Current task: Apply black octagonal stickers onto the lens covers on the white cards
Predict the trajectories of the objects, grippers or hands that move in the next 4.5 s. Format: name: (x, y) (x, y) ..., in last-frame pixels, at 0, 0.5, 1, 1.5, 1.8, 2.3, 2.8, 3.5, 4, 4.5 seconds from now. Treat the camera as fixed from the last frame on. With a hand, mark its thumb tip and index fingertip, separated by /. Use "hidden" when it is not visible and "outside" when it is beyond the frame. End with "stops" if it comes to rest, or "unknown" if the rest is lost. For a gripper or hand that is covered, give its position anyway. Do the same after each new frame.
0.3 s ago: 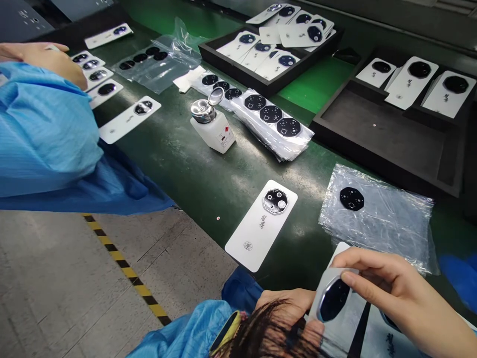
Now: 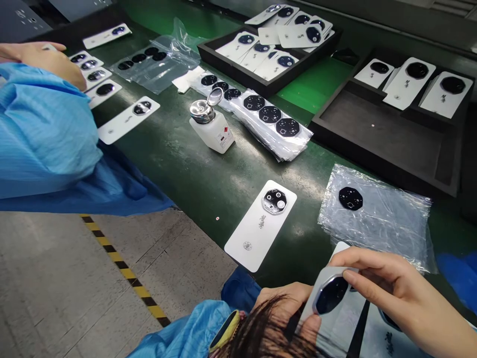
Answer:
white card with lens cover: (320, 313) (308, 270) (308, 270) (308, 270) (308, 270) hidden hidden hidden hidden hidden
white card with lens cover: (262, 224) (261, 224) (261, 230) (268, 247) (265, 253) (265, 253) (265, 253) (267, 249) stops
black octagonal sticker: (332, 294) (313, 241) stops
black octagonal sticker: (350, 199) (350, 199) (350, 197) (354, 199) (309, 247) (267, 248) (267, 224) (270, 219) stops
right hand: (335, 268)/(322, 277) (337, 222)/(318, 216) (346, 199)/(345, 184) (349, 201)/(350, 179) (325, 248)/(311, 205) (293, 253)/(268, 217) (279, 210)/(279, 213) stops

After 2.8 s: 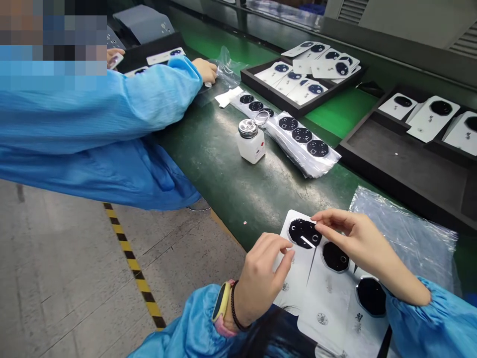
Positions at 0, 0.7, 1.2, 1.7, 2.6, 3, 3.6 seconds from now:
left hand: (289, 247)/(293, 252) (288, 254)/(296, 246) (289, 253)/(296, 245) (289, 253)/(296, 245) (286, 253)/(298, 241) stops

